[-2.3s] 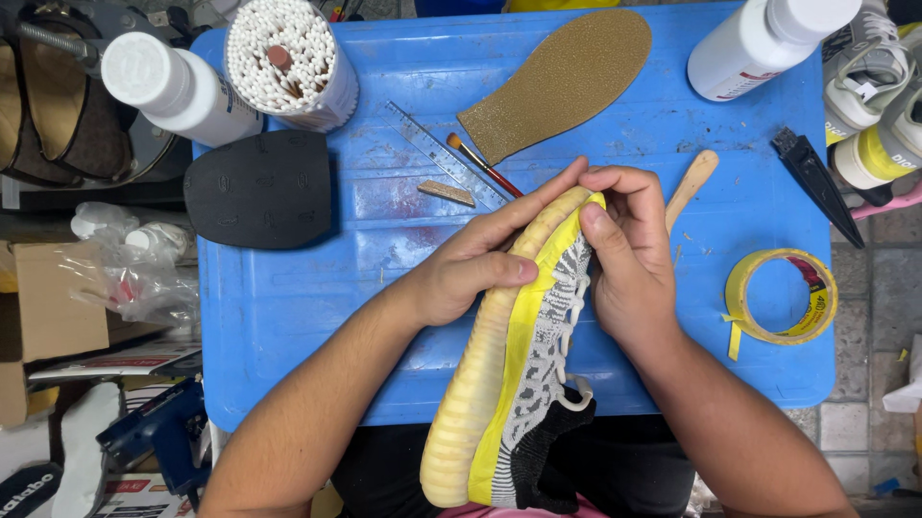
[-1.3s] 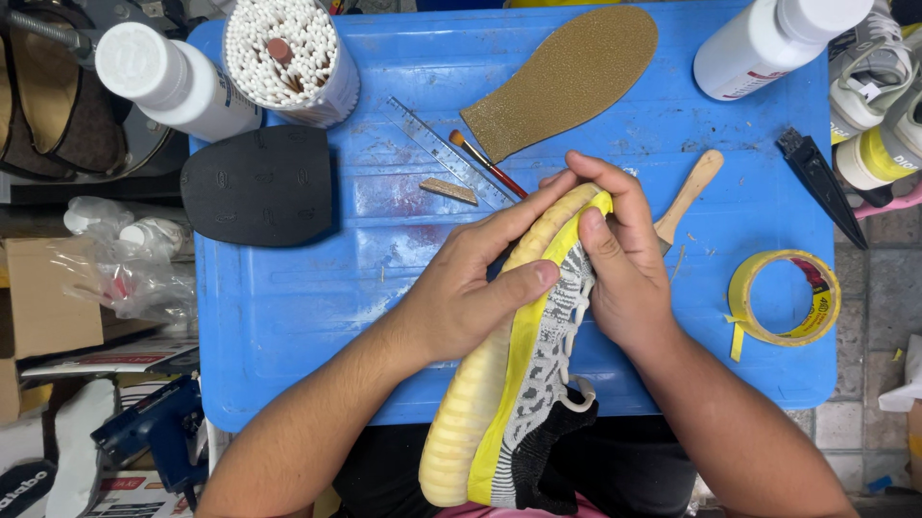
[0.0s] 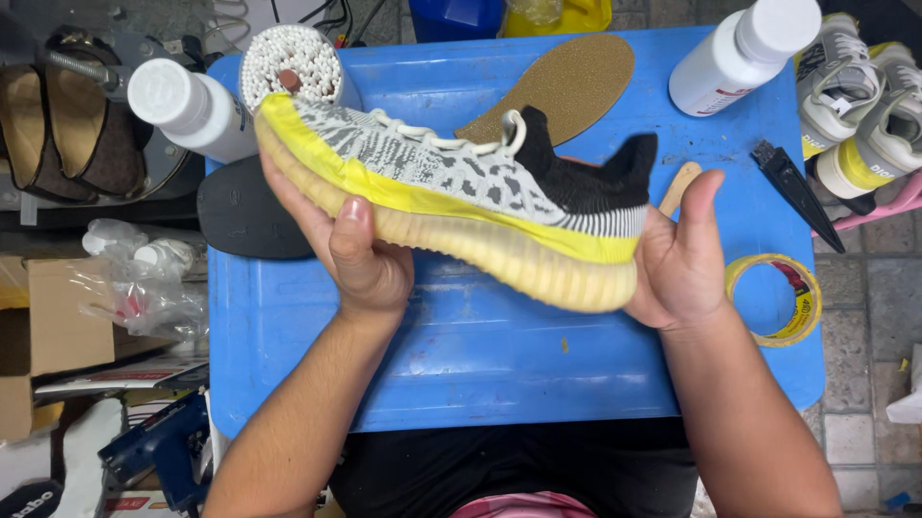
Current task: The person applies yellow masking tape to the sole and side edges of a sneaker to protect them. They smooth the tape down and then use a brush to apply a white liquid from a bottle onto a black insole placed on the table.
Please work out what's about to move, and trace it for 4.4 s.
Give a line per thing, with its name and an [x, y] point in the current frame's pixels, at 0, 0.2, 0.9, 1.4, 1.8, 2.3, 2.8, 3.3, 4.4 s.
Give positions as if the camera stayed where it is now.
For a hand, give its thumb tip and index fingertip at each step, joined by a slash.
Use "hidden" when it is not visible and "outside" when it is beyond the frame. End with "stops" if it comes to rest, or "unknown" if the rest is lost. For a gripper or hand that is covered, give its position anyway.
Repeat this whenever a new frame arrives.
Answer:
grey patterned sneaker with yellow tape: [461, 199] [475, 169] [521, 168] [555, 144] [581, 144] [644, 143] [645, 156] [622, 176] [587, 182]
left hand: [358, 211]/[281, 118] [382, 205]/[284, 128] [423, 219]/[314, 122] [484, 454]/[465, 433] [453, 458]/[404, 368] [457, 225]/[371, 100] [458, 235]/[387, 137] [435, 236]/[400, 113] [481, 261]/[375, 122]
right hand: [720, 171]/[567, 159] [710, 212]/[631, 134] [686, 219]/[670, 141] [709, 198]/[677, 121] [722, 204]/[682, 124] [812, 193]/[758, 110] [839, 174]/[763, 145] [806, 159]/[740, 132] [726, 129]/[677, 109]

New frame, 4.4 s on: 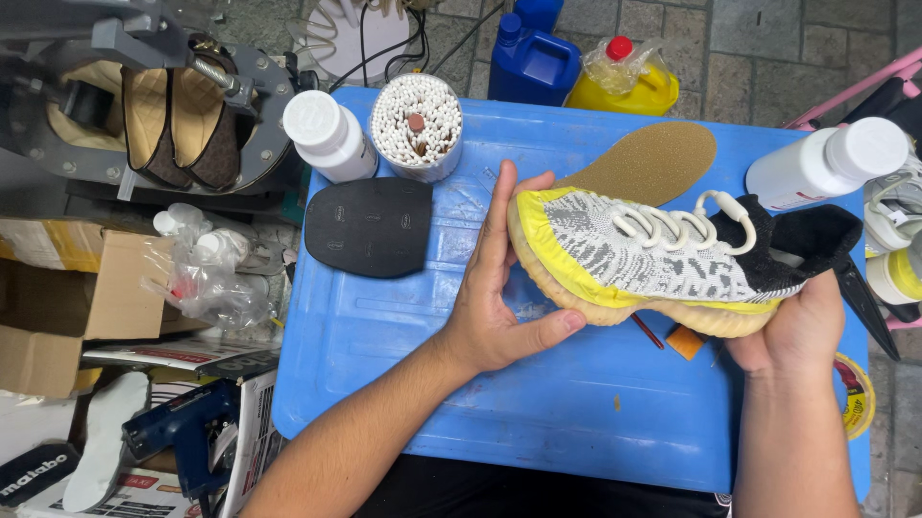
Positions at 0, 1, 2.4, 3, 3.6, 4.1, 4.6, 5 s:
grey patterned sneaker with yellow tape: [677, 262] [665, 258] [646, 269] [675, 277] [677, 289] [657, 269] [593, 237] [606, 259]
left hand: [580, 320]/[500, 177] [581, 334]/[505, 182] [586, 348]/[497, 217] [527, 288]/[470, 172] [531, 305]/[479, 175] [513, 283]/[462, 167] [467, 236]/[436, 163] [481, 213]/[472, 183]
right hand: [809, 235]/[760, 207] [823, 252]/[774, 216] [819, 276]/[772, 238] [843, 364]/[887, 289] [827, 380]/[894, 320] [784, 375]/[860, 285] [714, 363]/[767, 282] [813, 322]/[757, 248]

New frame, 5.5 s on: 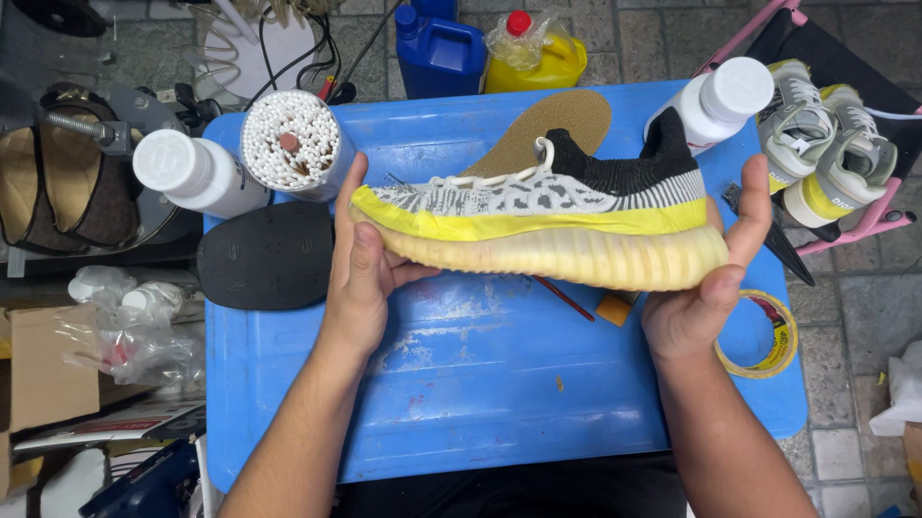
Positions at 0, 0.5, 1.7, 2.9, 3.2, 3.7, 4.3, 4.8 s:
grey patterned sneaker with yellow tape: [540, 216] [527, 212] [516, 211] [523, 270] [533, 334] [539, 268] [519, 210] [523, 202]
left hand: [359, 223]/[357, 163] [332, 219]/[349, 157] [341, 213]/[363, 161] [382, 231]/[403, 185] [412, 224]/[449, 211] [422, 256]/[421, 181] [500, 337]/[480, 212] [544, 344]/[477, 210]
right hand: [732, 275]/[747, 170] [733, 260]/[686, 170] [733, 241]/[675, 173] [655, 230]/[604, 219] [589, 328]/[539, 290] [593, 246]/[547, 241] [605, 261]/[574, 199] [629, 240]/[578, 193]

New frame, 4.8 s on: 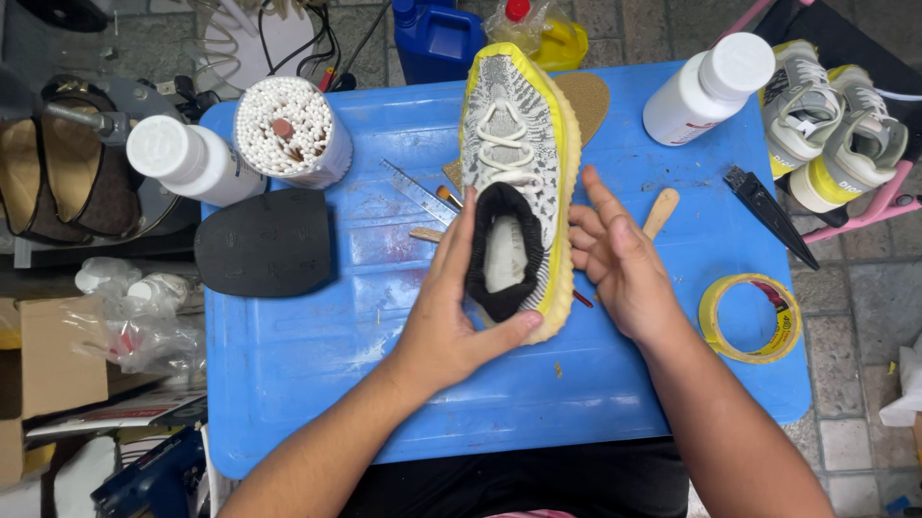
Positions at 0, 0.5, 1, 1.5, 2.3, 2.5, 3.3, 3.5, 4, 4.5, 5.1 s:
grey patterned sneaker with yellow tape: [519, 187] [552, 194] [550, 194] [540, 198] [558, 197] [568, 195] [581, 185] stops
black rubber sole piece: [264, 243] [264, 243] [260, 236] [258, 245] [395, 363] [415, 362] stops
white plastic bottle with red label: [691, 101] [691, 101] [691, 101] [691, 101] [691, 101] [691, 101] [702, 74] [748, 51] [537, 162] [426, 229] [425, 215]
white bottle cap: [739, 65] [739, 65] [739, 65] [739, 65] [739, 65] [739, 65] [752, 36] [798, 23] [590, 126] [363, 242] [348, 230]
small clear plastic cup: hidden hidden hidden hidden [275, 243] [275, 243] [308, 264] [331, 273] [363, 289] stops
left hand: [537, 325]/[470, 192] [553, 372]/[559, 303] [313, 296]/[297, 272] [288, 283]/[284, 283] [419, 423]/[415, 420] [404, 377]/[367, 348] [341, 281]/[270, 255] [359, 292]/[284, 253] [389, 316]/[322, 249] [405, 269]/[381, 195] [396, 244]/[366, 183]
right hand: [623, 220]/[574, 178] [685, 218]/[621, 154] [616, 241]/[636, 219] [619, 256]/[628, 251] [646, 230]/[655, 219] [706, 206]/[709, 197] [677, 109]/[730, 42] [717, 82]/[763, 20] [515, 219]/[591, 113] [414, 262]/[410, 177] [400, 262]/[408, 167]

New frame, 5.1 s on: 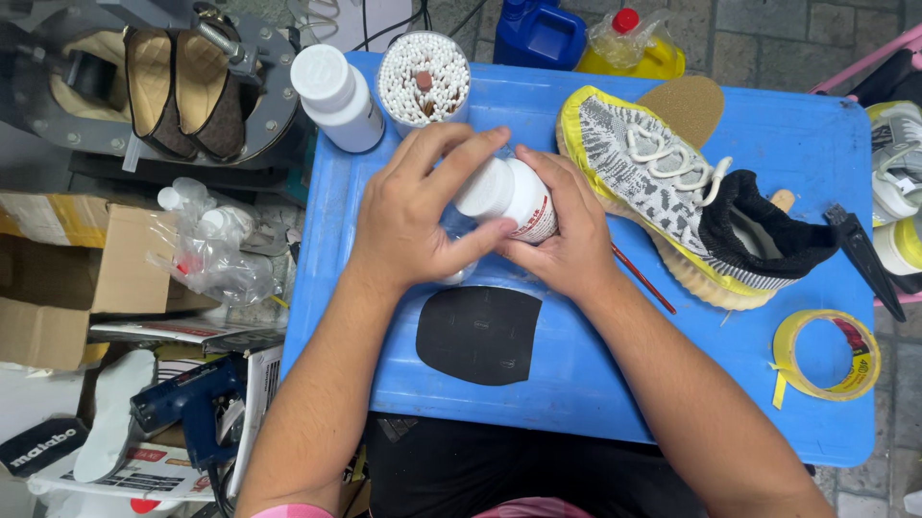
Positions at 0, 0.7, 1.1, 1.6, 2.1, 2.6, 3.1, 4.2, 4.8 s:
white plastic bottle with red label: [521, 201] [517, 198] [511, 187] [497, 204] [435, 166] [423, 172] [412, 172] [402, 177] [401, 176]
white bottle cap: [484, 189] [397, 210] [375, 213] [380, 223] stops
red-handled paintbrush: [630, 268] [630, 268] [630, 268] [630, 268] [598, 224] [603, 270] [636, 359] [519, 238] [518, 234]
left hand: [506, 217]/[495, 153] [410, 179]/[386, 213] [409, 240]/[363, 184] [449, 164]/[466, 151] [384, 126]/[435, 123] [378, 137]/[422, 124] [364, 149]/[412, 117] [358, 195]/[367, 93] [354, 200]/[375, 101]
right hand: [484, 242]/[521, 152] [496, 223]/[534, 171] [483, 233]/[530, 153] [473, 241]/[518, 168] [618, 258]/[620, 248] [626, 298]/[606, 277] [632, 362]/[641, 338] [548, 247]/[550, 244] [553, 250]/[548, 240]

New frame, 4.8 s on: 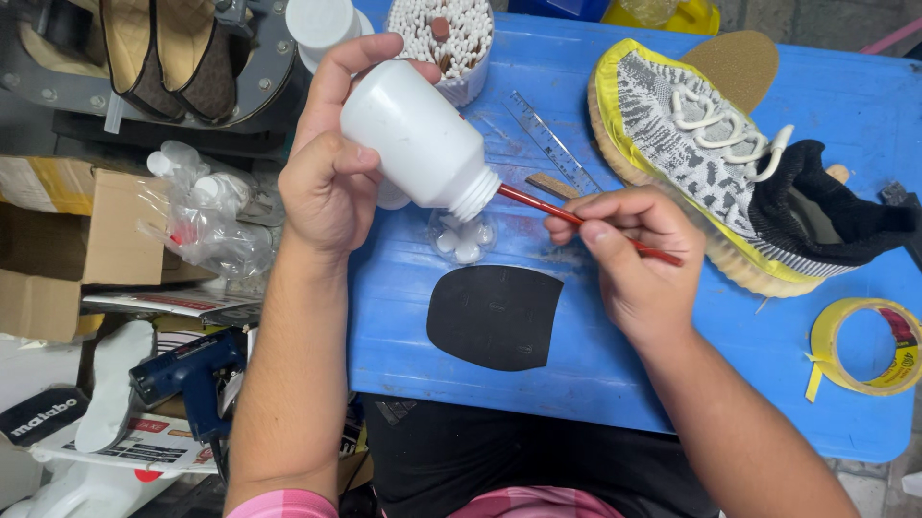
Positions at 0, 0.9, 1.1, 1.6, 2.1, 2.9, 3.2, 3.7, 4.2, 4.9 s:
white plastic bottle with red label: [416, 137] [397, 138] [399, 139] [406, 142] [410, 153] [406, 148] [409, 146] [409, 149] [424, 154] [416, 152]
red-handled paintbrush: [547, 209] [523, 230] [534, 228] [554, 213] [554, 220] [585, 224] [538, 228] [564, 229] [546, 234] [567, 232]
left hand: [362, 162]/[388, 45] [334, 146]/[378, 49] [337, 151]/[376, 51] [353, 167]/[386, 44] [354, 183]/[397, 56] [355, 165]/[394, 59] [357, 164]/[396, 62] [357, 163]/[406, 70] [365, 170]/[417, 76] [362, 184]/[415, 74]
right hand: [584, 227]/[579, 216] [573, 245]/[552, 236] [567, 264]/[560, 238] [605, 243]/[585, 218] [607, 223]/[591, 225] [642, 230]/[618, 227] [572, 275]/[563, 246] [603, 265]/[583, 241] [576, 259]/[556, 249] [607, 272]/[589, 252]

